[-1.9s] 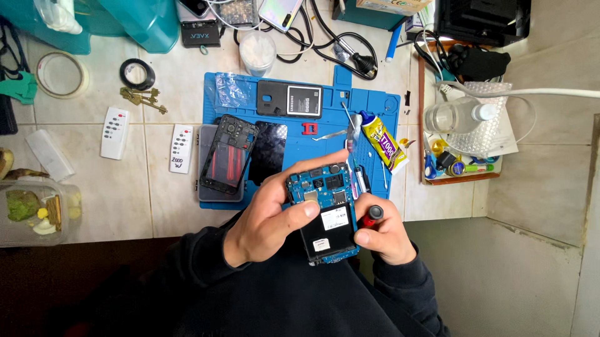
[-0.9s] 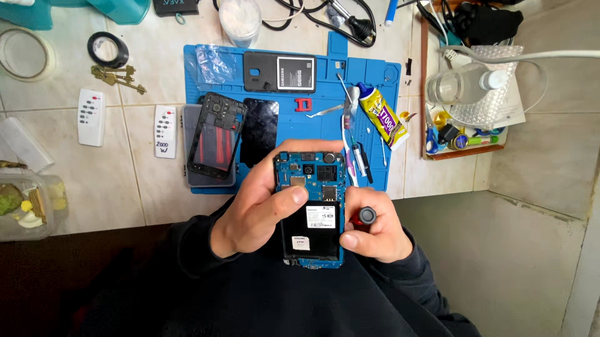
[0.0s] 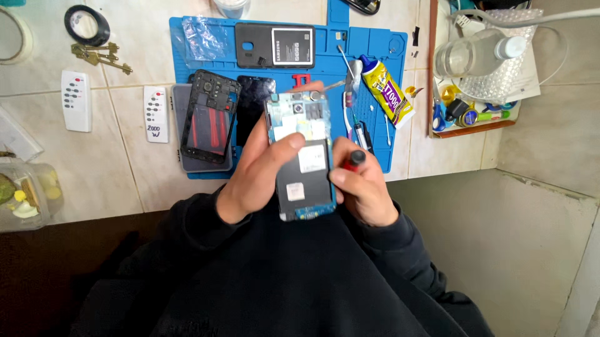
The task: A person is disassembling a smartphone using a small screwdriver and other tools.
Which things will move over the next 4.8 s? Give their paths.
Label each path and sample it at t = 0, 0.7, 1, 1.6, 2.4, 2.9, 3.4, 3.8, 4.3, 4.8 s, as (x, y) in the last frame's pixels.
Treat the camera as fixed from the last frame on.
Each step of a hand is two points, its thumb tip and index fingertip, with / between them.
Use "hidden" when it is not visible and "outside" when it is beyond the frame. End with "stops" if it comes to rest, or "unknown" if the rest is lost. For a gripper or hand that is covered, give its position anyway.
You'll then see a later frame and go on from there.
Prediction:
smartphone body with exposed blue circuit board: (302, 155) (308, 143) stops
black plastic phone midframe: (210, 117) (210, 117) (210, 117) (208, 112) (296, 124) (308, 135) (310, 144) (317, 152) stops
red and black screwdriver: (353, 163) (337, 154) (333, 156) (329, 155) (335, 140) (345, 148) (343, 154) (347, 159) (350, 161) (352, 161)
left hand: (301, 136)/(307, 84) (273, 131)/(273, 116) (251, 153)/(244, 133) (229, 139)/(203, 97) (265, 146)/(278, 127) (290, 150)/(284, 131) (292, 156)/(290, 139) (296, 165)/(298, 147) (299, 164)/(298, 156) (297, 162)/(297, 153)
right hand: (325, 172)/(326, 178) (325, 155)/(325, 160) (318, 158)/(325, 152) (316, 158)/(329, 159) (316, 143)/(312, 143) (324, 145)/(328, 139) (326, 152)/(331, 154) (333, 160)/(340, 161) stops

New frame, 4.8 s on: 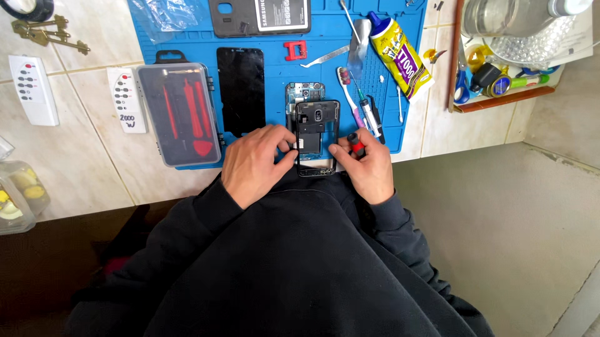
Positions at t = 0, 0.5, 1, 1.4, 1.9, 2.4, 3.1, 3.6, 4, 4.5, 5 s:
black plastic phone midframe: (317, 139) (320, 142) (310, 125) (308, 122) (307, 128) (307, 121) (305, 120) (306, 121) (305, 121) (307, 118) (203, 111)
red and black screwdriver: (356, 145) (374, 156) (357, 137) (342, 131) (340, 136) (341, 133) (341, 133) (340, 132) (343, 132) (352, 136) (356, 137)
left hand: (293, 153)/(293, 142) (287, 162)/(289, 146) (282, 142)/(282, 126) (288, 148)/(282, 125) (286, 146)/(282, 133) (286, 141)/(281, 126) (287, 140)/(281, 126) (288, 141)/(281, 126) (288, 141)/(280, 126) (287, 139)/(277, 123) (230, 119)/(215, 100)
right hand: (334, 146)/(342, 147) (338, 155)/(350, 151) (328, 134)/(337, 130) (325, 131)/(337, 137) (324, 138)/(337, 143) (324, 130)/(338, 138) (320, 135)/(331, 128) (321, 135)/(332, 126) (331, 128)/(331, 124) (331, 131)/(330, 122) (342, 134)/(342, 121)

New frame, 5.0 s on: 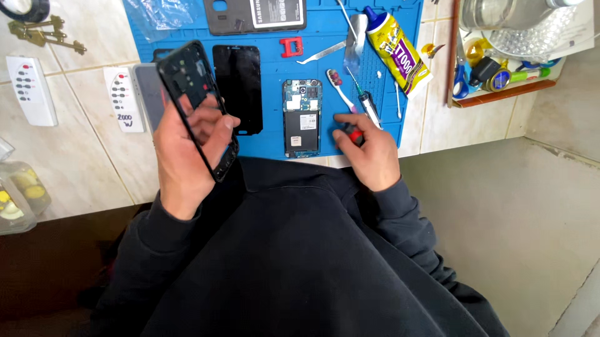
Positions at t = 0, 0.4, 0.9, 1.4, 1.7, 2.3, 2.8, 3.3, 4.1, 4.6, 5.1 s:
smartphone body with exposed blue circuit board: (302, 119) (302, 119) (305, 119) (298, 118) (299, 122) (302, 122) (327, 111) (340, 126) (349, 116) (348, 113) (340, 115)
black plastic phone midframe: (200, 110) (261, 110) (265, 104) (276, 109) (287, 117) (290, 114) (270, 103) (211, 130) (283, 129) (264, 124) (305, 124)
red and black screwdriver: (354, 135) (370, 125) (322, 119) (325, 130) (333, 132) (340, 123) (379, 126) (407, 144) (413, 140) (411, 140) (402, 138)
pink, white and green toothbrush: (348, 101) (372, 95) (378, 104) stops
small syringe with teal needle: (369, 110) (390, 90) stops
left hand: (226, 118)/(211, 100) (247, 121)/(239, 108) (239, 122)/(230, 107) (252, 126)/(245, 111) (267, 133)/(261, 119) (266, 129)/(262, 115) (238, 128)/(235, 104) (243, 137)/(247, 117) (242, 136)/(238, 117) (235, 135)/(234, 115) (265, 145)/(261, 115)
right hand: (340, 132)/(340, 119) (352, 125)/(362, 107) (294, 134)/(329, 112) (304, 138)/(327, 113) (313, 130)/(328, 116) (320, 121)/(319, 124) (348, 121)/(349, 117) (364, 132)/(367, 130) (371, 128)/(371, 121) (369, 127)/(369, 121) (362, 126)/(361, 119)

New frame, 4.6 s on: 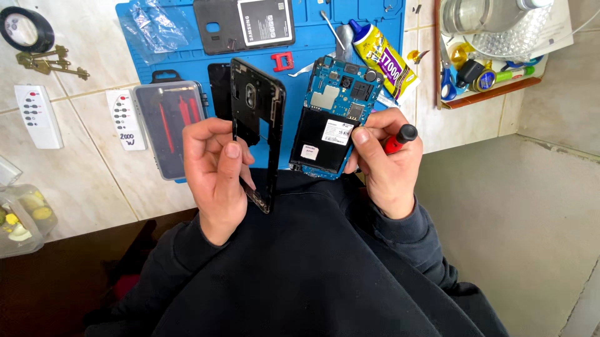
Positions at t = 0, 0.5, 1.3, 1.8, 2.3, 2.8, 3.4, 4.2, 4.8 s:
smartphone body with exposed blue circuit board: (336, 119) (328, 121) (308, 125) (312, 122) (307, 125) (309, 125) (309, 125) (312, 115) (303, 128)
black plastic phone midframe: (257, 134) (296, 131) (294, 115) (306, 118) (306, 123) (309, 126) (312, 129) (264, 123) (305, 128)
red and black screwdriver: (398, 140) (390, 139) (372, 133) (379, 133) (379, 134) (373, 130) (374, 133) (373, 133) (364, 135)
left hand: (229, 145)/(228, 126) (258, 153)/(253, 125) (261, 145)/(252, 121) (269, 146)/(266, 120) (275, 142)/(266, 127) (275, 145)/(270, 131) (283, 144)/(275, 133) (243, 131)/(237, 122) (276, 146)/(266, 133)
right hand: (358, 130)/(357, 125) (351, 130)/(349, 124) (337, 129)/(331, 122) (345, 127)/(341, 120) (348, 128)/(345, 120) (343, 124)/(339, 121) (343, 125)/(341, 123) (339, 124)/(338, 118) (332, 128)/(330, 124)

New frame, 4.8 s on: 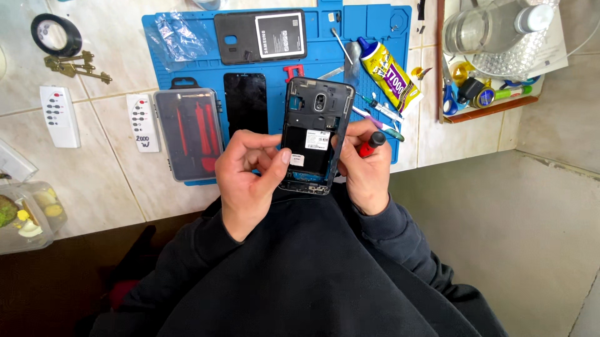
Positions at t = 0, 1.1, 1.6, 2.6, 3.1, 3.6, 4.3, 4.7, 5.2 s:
smartphone body with exposed blue circuit board: (312, 137) (309, 134) (308, 135) (296, 135) (296, 136) (295, 137) (296, 137) (296, 136) (303, 137)
black plastic phone midframe: (315, 136) (310, 133) (310, 135) (296, 134) (297, 136) (303, 144) (351, 126) (338, 131) (315, 141)
red and black screwdriver: (370, 145) (371, 147) (370, 148) (358, 145) (351, 154) (348, 156) (393, 146) (385, 151) (367, 162)
left hand: (287, 151)/(278, 140) (284, 150)/(274, 138) (284, 149)/(273, 139) (265, 128)/(299, 116) (264, 118)/(312, 108) (266, 117)/(310, 109) (267, 116)/(310, 107) (271, 120)/(308, 113) (280, 111)/(321, 108)
right hand: (339, 137)/(338, 133) (339, 145)/(336, 130) (336, 152)/(333, 129) (324, 152)/(323, 125) (312, 152)/(329, 145) (318, 146)/(331, 153) (363, 130)/(374, 139) (353, 134)/(365, 144) (335, 146)/(352, 156)

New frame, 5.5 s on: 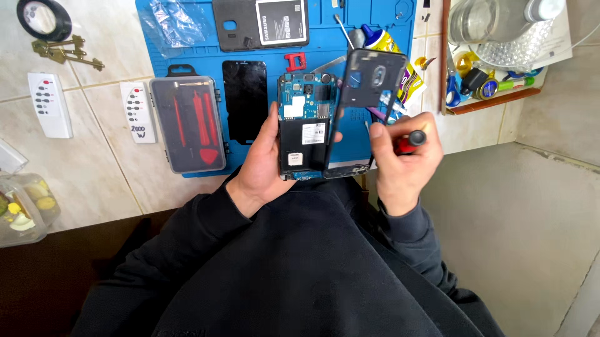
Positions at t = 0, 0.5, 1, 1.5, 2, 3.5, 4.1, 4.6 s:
smartphone body with exposed blue circuit board: (306, 126) (303, 127) (310, 129) (312, 127) (308, 123) (310, 123) (310, 119) (312, 112)
black plastic phone midframe: (364, 113) (353, 126) (331, 134) (322, 139) (320, 146) (311, 125) (311, 120) (311, 111)
red and black screwdriver: (409, 143) (401, 154) (379, 158) (371, 163) (371, 168) (364, 149) stops
left hand: (275, 105)/(319, 98) (276, 112)/(315, 103) (283, 109)/(328, 103) (283, 113)/(325, 108) (278, 104)/(321, 98) (280, 100)/(329, 95) (277, 97)/(330, 93) (278, 87)/(332, 83)
right hand: (378, 120)/(389, 134) (365, 129)/(378, 142) (343, 138)/(357, 147) (338, 144)/(352, 153) (338, 150)/(352, 158) (332, 132)/(348, 142) (329, 127)/(348, 139) (338, 134)/(348, 148)

